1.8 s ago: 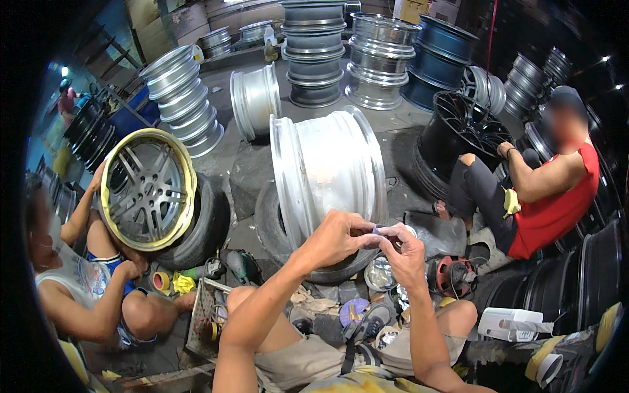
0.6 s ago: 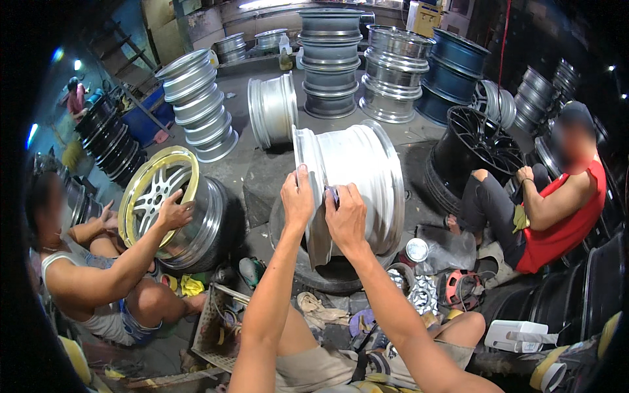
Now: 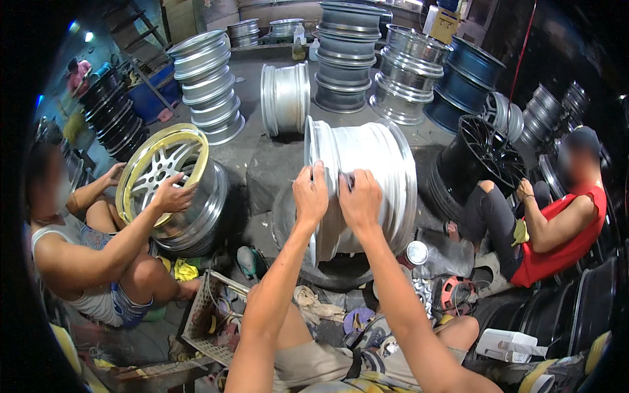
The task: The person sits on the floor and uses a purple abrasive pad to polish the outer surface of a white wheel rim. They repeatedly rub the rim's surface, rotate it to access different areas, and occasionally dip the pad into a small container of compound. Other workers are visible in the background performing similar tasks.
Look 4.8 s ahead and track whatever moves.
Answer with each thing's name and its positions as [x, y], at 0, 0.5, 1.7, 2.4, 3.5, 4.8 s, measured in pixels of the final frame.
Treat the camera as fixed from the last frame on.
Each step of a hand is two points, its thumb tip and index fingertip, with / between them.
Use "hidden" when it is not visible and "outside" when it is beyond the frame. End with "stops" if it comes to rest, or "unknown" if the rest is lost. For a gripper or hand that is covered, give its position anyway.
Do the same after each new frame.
white wheel rim: [360, 187] [363, 188] [358, 189] [345, 187] [345, 187] [358, 186]
small dark purple abrasive pad: [349, 181] [352, 168] [354, 214] [340, 302] [355, 300] [342, 184]
left hand: [319, 163]/[319, 176] [324, 163]/[324, 176] [318, 162]/[318, 173] [259, 319]/[256, 330] [241, 280]/[239, 288] [315, 126]/[307, 134]
right hand: [344, 180]/[351, 182] [350, 168]/[358, 170] [352, 213]/[360, 212] [332, 309]/[347, 295] [350, 303]/[361, 297] [344, 197]/[345, 188]

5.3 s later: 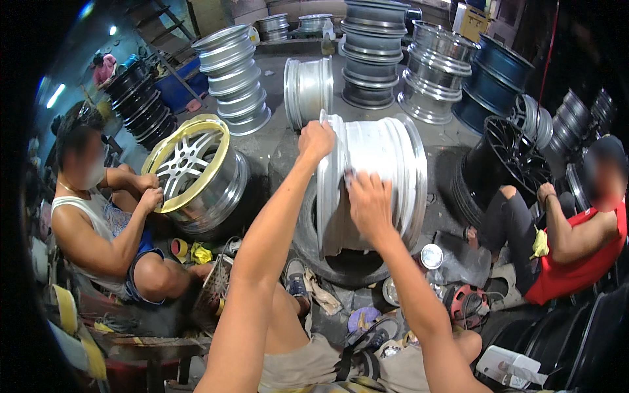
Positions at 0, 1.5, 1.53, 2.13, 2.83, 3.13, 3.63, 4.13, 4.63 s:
small dark purple abrasive pad: [349, 176] [357, 168] [357, 157] [355, 186] [366, 295] hidden hidden hidden hidden
light purple abrasive pad: hidden hidden hidden hidden [363, 305] [360, 308] [375, 286] [381, 268] [365, 184]
left hand: [327, 121]/[321, 130] [335, 121]/[330, 133] [334, 121]/[328, 133] [328, 122]/[322, 132] [328, 116]/[317, 124] [315, 124]/[309, 125] [331, 117]/[321, 126] [331, 119]/[324, 130] [331, 121]/[325, 131]
right hand: [353, 188]/[351, 179] [365, 189]/[362, 172] [363, 183]/[360, 168] [355, 201]/[354, 188] [364, 296]/[365, 295] [362, 304]/[365, 309] [372, 284]/[372, 283] [380, 267]/[380, 264] [361, 180]/[365, 182]

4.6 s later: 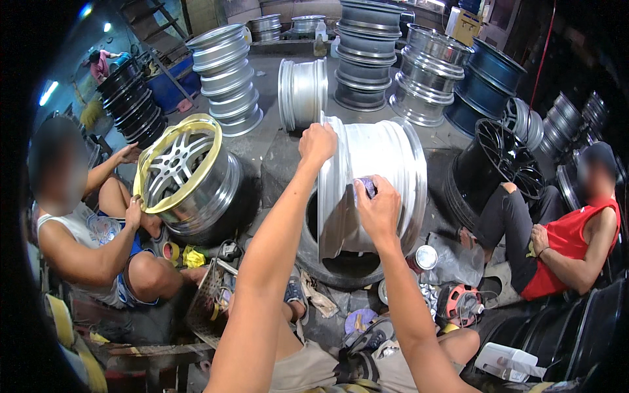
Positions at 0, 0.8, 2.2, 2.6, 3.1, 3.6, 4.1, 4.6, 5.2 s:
light purple abrasive pad: [365, 188] [361, 181] [362, 194] [362, 176] [361, 193] [356, 166] [359, 182] [357, 183] [381, 221]
right hand: [360, 184]/[364, 186] [355, 173]/[363, 177] [359, 174]/[369, 181] [360, 171]/[369, 178] [357, 174]/[365, 178] [355, 170]/[363, 175] [354, 179]/[362, 183] [356, 173]/[363, 176] [380, 212]/[390, 214]

